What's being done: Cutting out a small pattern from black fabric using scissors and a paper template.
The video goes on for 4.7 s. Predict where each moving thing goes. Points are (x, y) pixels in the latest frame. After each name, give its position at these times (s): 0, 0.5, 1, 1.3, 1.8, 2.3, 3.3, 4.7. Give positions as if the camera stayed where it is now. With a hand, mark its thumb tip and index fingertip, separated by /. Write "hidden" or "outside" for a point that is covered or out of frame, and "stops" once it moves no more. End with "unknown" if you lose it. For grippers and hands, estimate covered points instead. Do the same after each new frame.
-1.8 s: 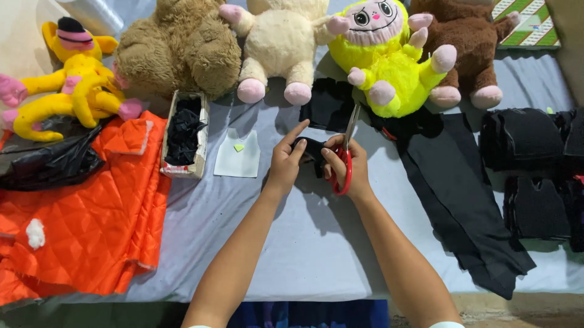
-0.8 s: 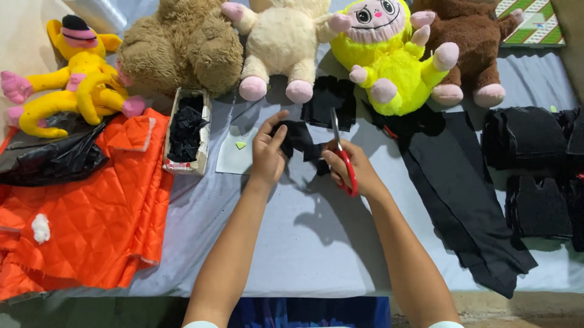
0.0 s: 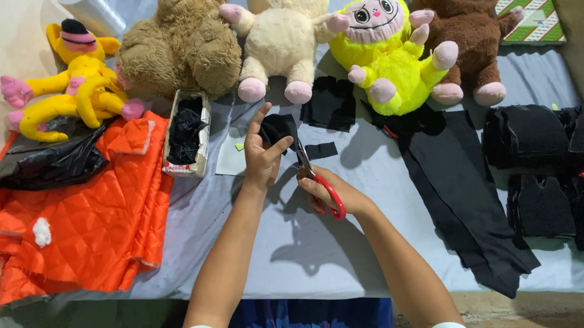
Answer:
red-handled scissors: (316, 178) (316, 175) (316, 172) (317, 172) (318, 173) (317, 171) (317, 176) (327, 170)
larger black fabric piece: (279, 132) (280, 129) (282, 128) (283, 129) (282, 129) (281, 128) (279, 126) (300, 137)
left hand: (291, 138)/(267, 105) (296, 141)/(267, 101) (297, 145)/(271, 105) (298, 147)/(271, 104) (297, 145)/(269, 102) (297, 146)/(269, 104) (293, 146)/(263, 101) (313, 158)/(283, 107)
right hand: (300, 180)/(298, 189) (298, 179)/(301, 184) (301, 176)/(302, 183) (300, 175)/(303, 183) (301, 176)/(304, 185) (301, 176)/(304, 185) (306, 174)/(306, 195) (308, 162)/(312, 178)

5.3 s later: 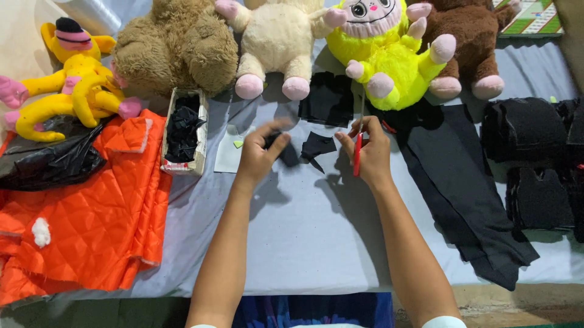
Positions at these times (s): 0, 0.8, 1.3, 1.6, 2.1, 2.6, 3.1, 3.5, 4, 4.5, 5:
red-handled scissors: (359, 138) (352, 136) (348, 139) (348, 138) (341, 139) (340, 138) (342, 139) (345, 135) (343, 137) (341, 137) (349, 139)
larger black fabric piece: (284, 149) (304, 177) stops
small black fabric strip: (325, 145) hidden hidden hidden hidden hidden hidden (298, 162) (295, 155) (298, 146) (294, 146)
black fabric scrap: (312, 152) (308, 145) (293, 143) (269, 133) hidden hidden hidden hidden hidden hidden hidden
left hand: (289, 134)/(290, 122) (310, 144)/(312, 139) (299, 142)/(306, 135) (278, 131)/(279, 122) (183, 115)/(184, 109) (185, 135)/(197, 133) (314, 169)/(311, 160) (311, 159)/(309, 156) (301, 146)/(304, 145) (293, 139)/(299, 135) (289, 138)/(296, 130)
right hand: (336, 134)/(354, 127) (335, 137)/(348, 127) (331, 140)/(342, 129) (331, 137)/(341, 128) (326, 140)/(336, 131) (326, 141)/(336, 131) (326, 141)/(337, 132) (330, 137)/(338, 129) (328, 139)/(338, 132) (326, 139)/(337, 132) (336, 134)/(335, 134)

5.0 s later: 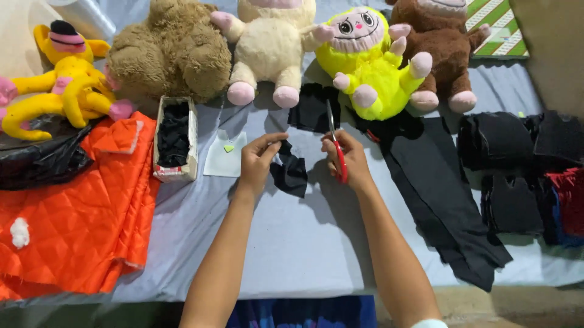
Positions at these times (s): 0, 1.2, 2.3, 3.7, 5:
red-handled scissors: (336, 146) (323, 175) (323, 177) (319, 174) (321, 183)
small black fabric strip: (284, 148) (282, 145) (284, 148) (289, 154) (291, 166)
left hand: (278, 143)/(286, 135) (281, 146)/(274, 127) (284, 155)/(284, 135) (286, 157)/(280, 125) (290, 173)/(292, 138)
right hand: (324, 141)/(323, 141) (317, 169)/(304, 189) (318, 167)/(305, 194) (313, 160)/(297, 177) (304, 188)/(294, 193)

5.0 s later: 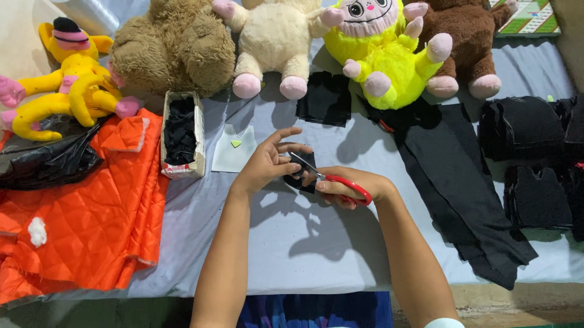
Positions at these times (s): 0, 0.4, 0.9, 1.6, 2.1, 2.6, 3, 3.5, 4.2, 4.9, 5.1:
small black fabric strip: (300, 160) (297, 159) (297, 160) (293, 157) (283, 144) (295, 150) (298, 160) (295, 158) (286, 133) (295, 143) (295, 146)
left hand: (299, 168)/(301, 131) (299, 166)/(304, 142) (300, 160)/(302, 154) (290, 154)/(287, 131) (281, 145)/(275, 121) (292, 155)/(293, 130) (297, 163)/(304, 150) (296, 163)/(301, 159) (288, 134)/(289, 131) (295, 142)/(299, 135) (296, 146)/(302, 141)
right hand: (314, 184)/(303, 188) (320, 182)/(305, 195) (327, 173)/(307, 189) (320, 166)/(298, 176) (320, 168)/(299, 173) (316, 175)/(297, 181) (313, 178)/(300, 185) (309, 174)/(302, 184) (315, 166)/(302, 181) (306, 177)/(304, 186) (306, 174)/(300, 181)

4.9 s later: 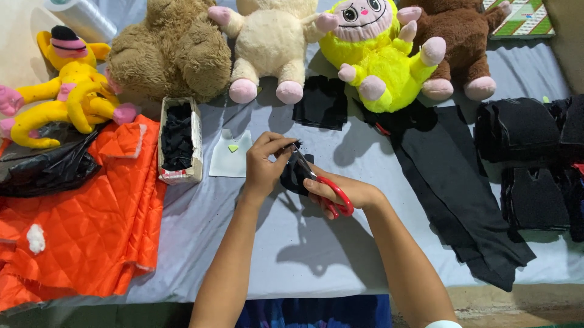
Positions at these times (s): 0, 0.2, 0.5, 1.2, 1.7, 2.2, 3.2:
small black fabric strip: (292, 147) (292, 150) (296, 156) (293, 148) (296, 155) (295, 161) (293, 163)
left hand: (292, 146)/(295, 139) (293, 150)/(298, 145) (299, 156)/(303, 153) (297, 153)/(295, 140) (295, 150)/(293, 130) (294, 159)/(296, 152) (295, 161)/(298, 159)
right hand: (303, 182)/(301, 189) (303, 178)/(297, 185) (302, 175)/(296, 185) (300, 183)/(296, 155) (299, 185)/(291, 159) (300, 182)/(288, 168) (295, 181)/(284, 150)

